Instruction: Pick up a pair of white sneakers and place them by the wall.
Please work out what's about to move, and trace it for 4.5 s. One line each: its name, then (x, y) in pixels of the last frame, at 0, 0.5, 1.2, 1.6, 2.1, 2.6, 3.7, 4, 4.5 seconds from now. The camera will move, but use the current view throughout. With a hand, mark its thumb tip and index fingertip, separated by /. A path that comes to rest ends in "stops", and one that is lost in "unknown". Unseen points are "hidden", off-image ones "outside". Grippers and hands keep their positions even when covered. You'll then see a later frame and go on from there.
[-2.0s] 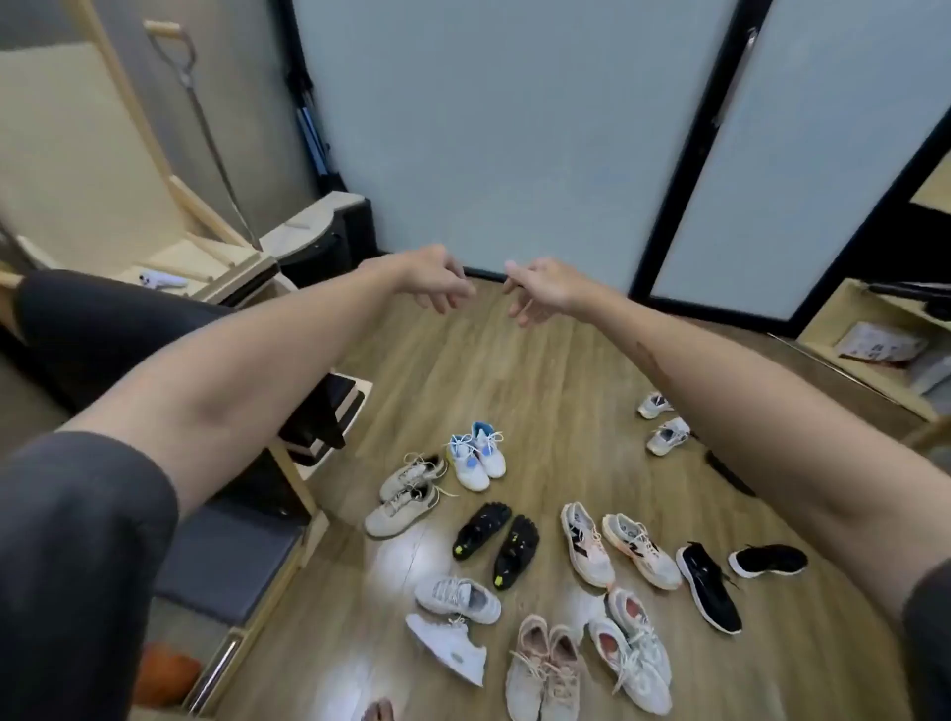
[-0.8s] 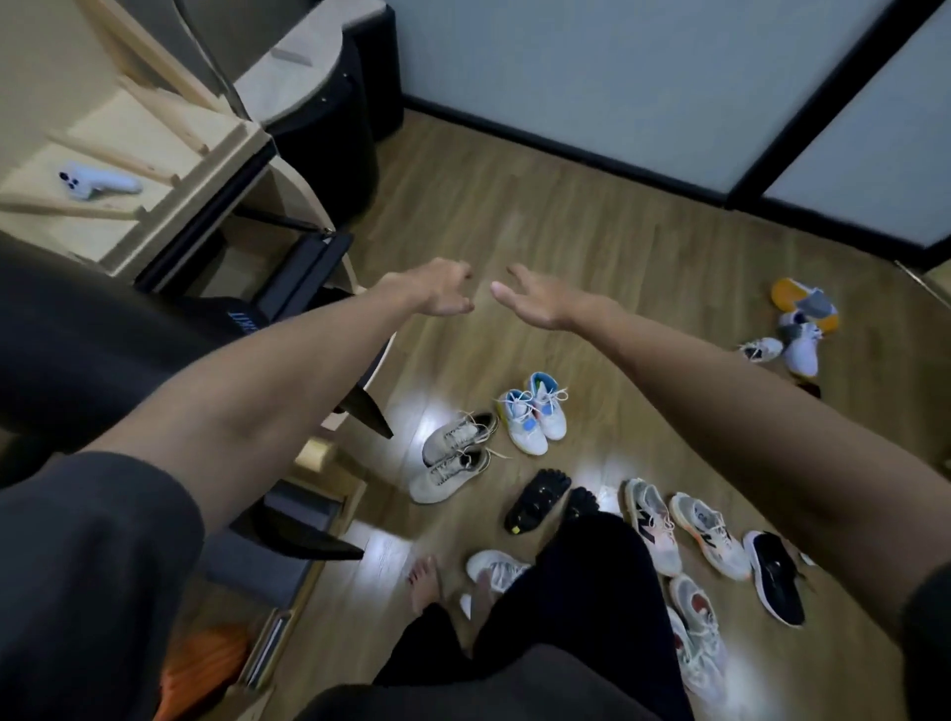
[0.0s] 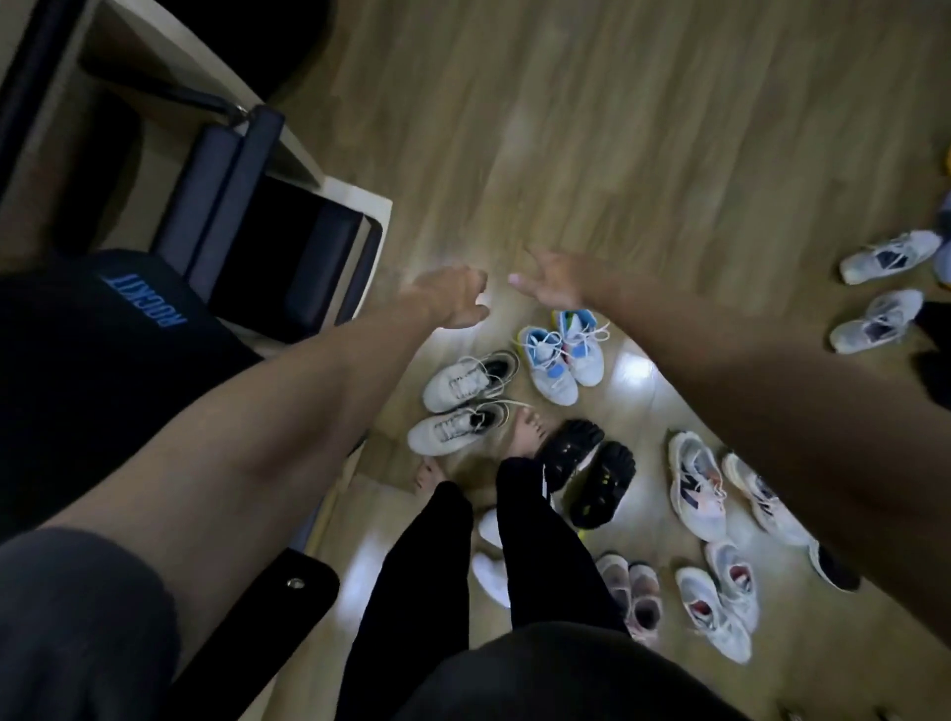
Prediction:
off-white mesh sneaker with green heel: (470, 381) (470, 381) (470, 381) (469, 380) (451, 341) (496, 219) outside hidden outside
off-white mesh sneaker with green heel: (458, 428) (458, 428) (458, 428) (456, 428) (461, 389) (436, 237) outside outside outside
left hand: (486, 307)/(475, 287) (468, 363)/(457, 343) (467, 429)/(474, 432) (508, 420)/(510, 412) (462, 363)/(453, 369) (479, 277)/(491, 214) outside outside outside
right hand: (508, 274)/(530, 239) (468, 345)/(480, 324) (491, 399)/(490, 385) (482, 389)/(481, 389) (478, 337)/(479, 328) (513, 217)/(502, 207) outside outside outside

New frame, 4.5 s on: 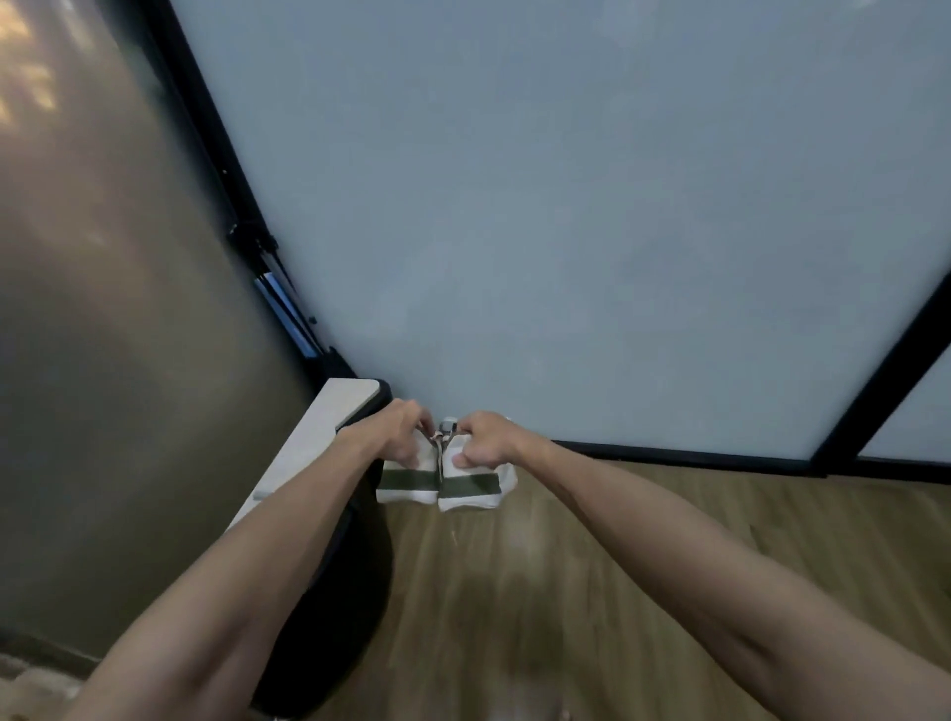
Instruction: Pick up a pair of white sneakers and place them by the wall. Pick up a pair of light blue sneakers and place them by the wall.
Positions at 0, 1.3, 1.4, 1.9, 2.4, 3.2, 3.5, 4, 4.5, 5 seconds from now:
off-white mesh sneaker with green heel: (473, 476) (397, 356) (402, 365) (426, 416) (432, 432) (432, 393) (432, 393) (432, 393) hidden hidden
off-white mesh sneaker with green heel: (409, 471) (378, 356) (383, 364) (406, 407) (415, 424) (417, 375) (417, 375) (417, 375) hidden hidden
left hand: (411, 464)/(431, 438) (388, 395)/(399, 394) (393, 404)/(402, 405) (406, 450)/(409, 447) (412, 465)/(416, 460) (434, 404)/(434, 405) (435, 295)/(436, 298) (484, 161)/(484, 168) (641, 184)/(644, 194) (821, 290)/(822, 299)
right hand: (462, 459)/(459, 447) (413, 394)/(414, 384) (416, 404)/(418, 391) (431, 447)/(432, 446) (433, 465)/(435, 466) (435, 398)/(434, 410) (435, 287)/(432, 300) (484, 149)/(478, 169) (647, 171)/(644, 195) (845, 304)/(855, 328)

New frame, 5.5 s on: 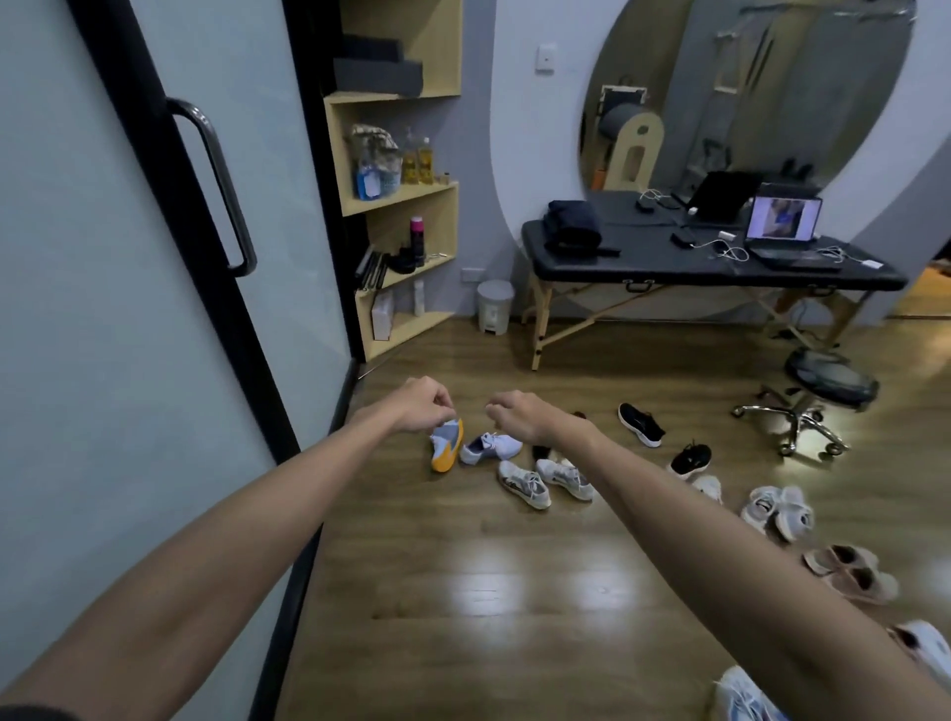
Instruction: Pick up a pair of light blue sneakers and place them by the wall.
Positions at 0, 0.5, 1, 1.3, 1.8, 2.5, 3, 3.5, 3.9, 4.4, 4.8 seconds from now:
light blue sneaker with orange sole: (446, 443) (446, 443) (446, 443) (446, 443) (446, 443) (446, 443) (446, 443) (448, 444) (487, 392) (515, 317) (549, 233)
light blue sneaker with orange sole: (492, 447) (492, 447) (492, 447) (492, 447) (492, 447) (492, 447) (486, 447) (485, 444) (475, 412) (487, 317) (523, 236)
left hand: (452, 411)/(451, 417) (443, 363)/(435, 376) (447, 301)/(442, 313) (451, 285)/(447, 293) (466, 325)/(459, 335) (473, 405)/(473, 408) (465, 436)/(467, 440) (464, 437)/(463, 439) (468, 405)/(471, 406) (494, 306)/(492, 305) (528, 221)/(527, 221)
right hand: (490, 406)/(494, 419) (462, 361)/(465, 377) (461, 299)/(465, 314) (457, 289)/(458, 301) (472, 332)/(474, 342) (482, 394)/(482, 398) (454, 421)/(443, 412) (457, 420)/(453, 420) (478, 383)/(484, 376) (506, 305)/(511, 303) (538, 225)/(546, 220)

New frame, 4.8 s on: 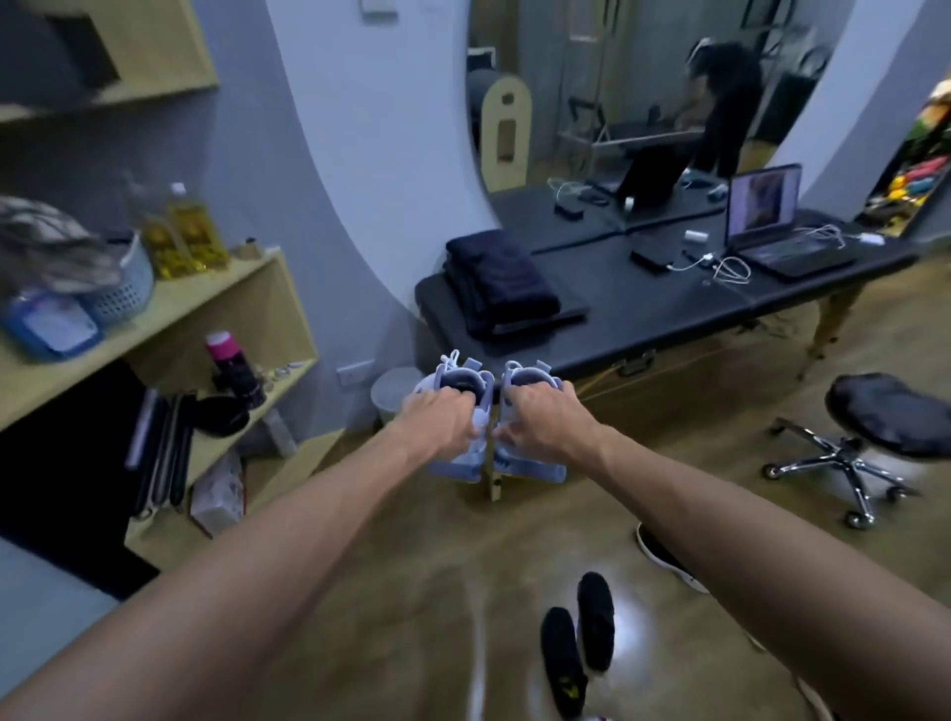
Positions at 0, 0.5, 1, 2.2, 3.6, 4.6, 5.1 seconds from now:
light blue sneaker with orange sole: (530, 424) (643, 300) (716, 447) hidden hidden hidden hidden
light blue sneaker with orange sole: (458, 421) (549, 290) (642, 394) hidden hidden hidden hidden
left hand: (473, 417)/(466, 407) (566, 282)/(560, 292) (684, 371)/(700, 385) unknown
right hand: (503, 424)/(511, 390) (598, 300)/(603, 286) (717, 383)/(702, 388) unknown

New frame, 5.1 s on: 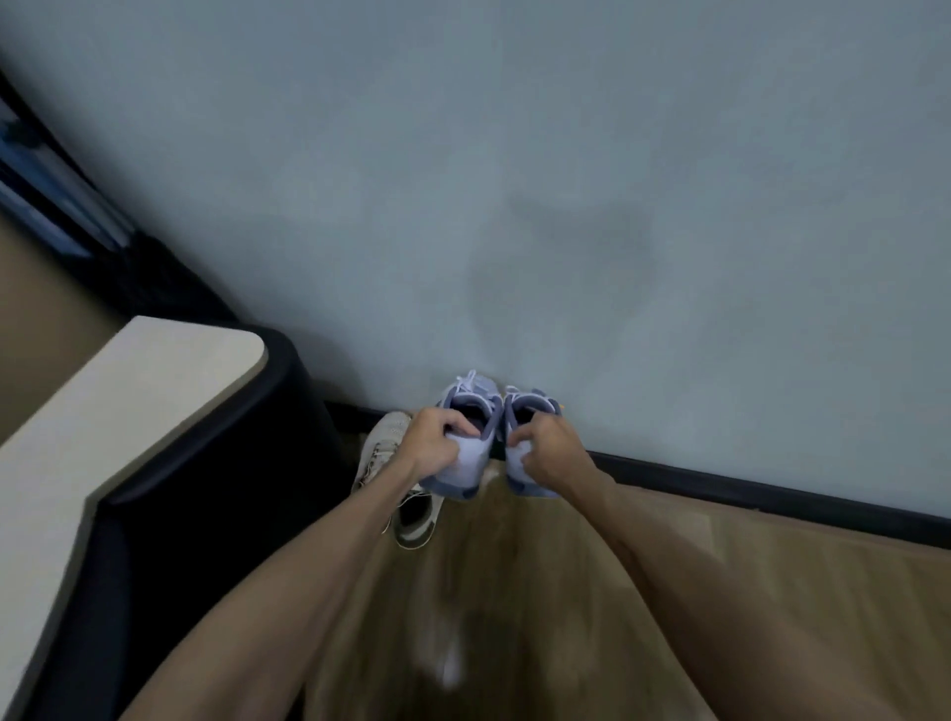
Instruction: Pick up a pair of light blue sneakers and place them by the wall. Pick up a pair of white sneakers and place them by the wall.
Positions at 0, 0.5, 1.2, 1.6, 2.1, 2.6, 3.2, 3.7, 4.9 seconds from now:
off-white mesh sneaker with green heel: (419, 508) (419, 508) (419, 508) (419, 508) (419, 508) (425, 486) (422, 482) (423, 485) (438, 482)
off-white mesh sneaker with green heel: (379, 458) (379, 458) (379, 458) (379, 458) (379, 458) (382, 476) (379, 476) (380, 474) (402, 476)
light blue sneaker with orange sole: (532, 442) (508, 479) (523, 504) (521, 505) (519, 509) (519, 505) (523, 505) (518, 504) (540, 502)
light blue sneaker with orange sole: (464, 436) (453, 474) (473, 497) (474, 495) (472, 498) (473, 497) (478, 498) (474, 501) (495, 492)
left hand: (445, 447)/(477, 437) (430, 529)/(442, 518) (458, 551)/(465, 539) (453, 557)/(467, 540) (405, 513)/(373, 506) (409, 504)/(382, 502) (400, 504)/(377, 501) (400, 504)/(379, 503) (786, 153)/(768, 182)
right hand: (524, 449)/(507, 445) (479, 523)/(470, 511) (517, 590)/(516, 574) (506, 584)/(502, 569) (470, 530)/(500, 520) (479, 518)/(502, 524) (490, 515)/(513, 510) (485, 517)/(500, 518) (854, 108)/(793, 153)

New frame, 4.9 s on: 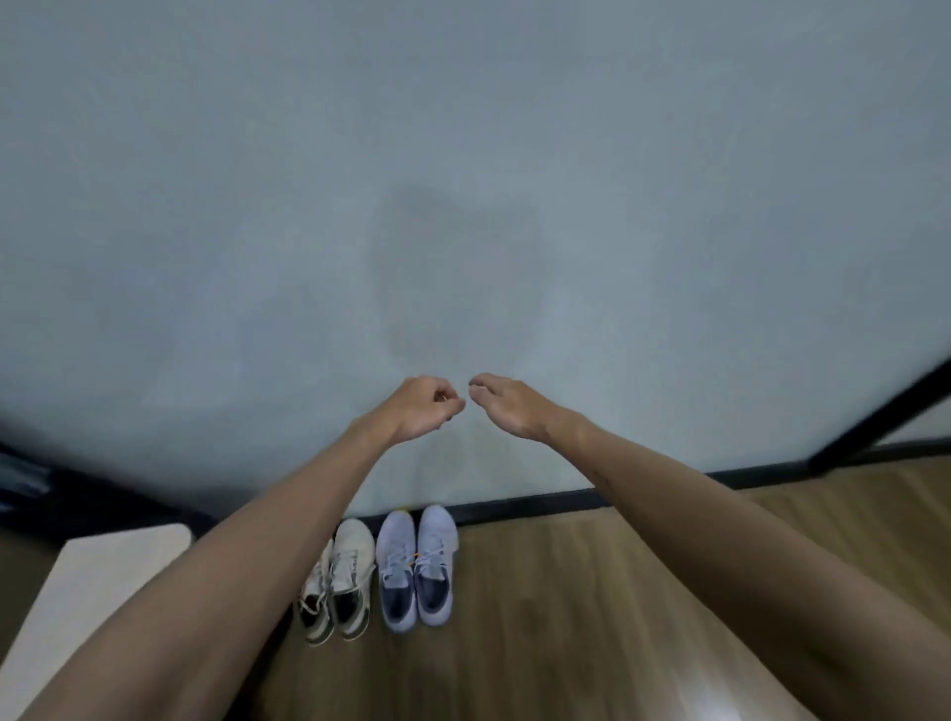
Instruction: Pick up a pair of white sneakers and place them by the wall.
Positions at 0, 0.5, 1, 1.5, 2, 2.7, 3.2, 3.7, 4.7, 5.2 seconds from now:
left hand: (458, 403)/(457, 413) outside outside unknown
right hand: (475, 387)/(469, 390) outside outside unknown

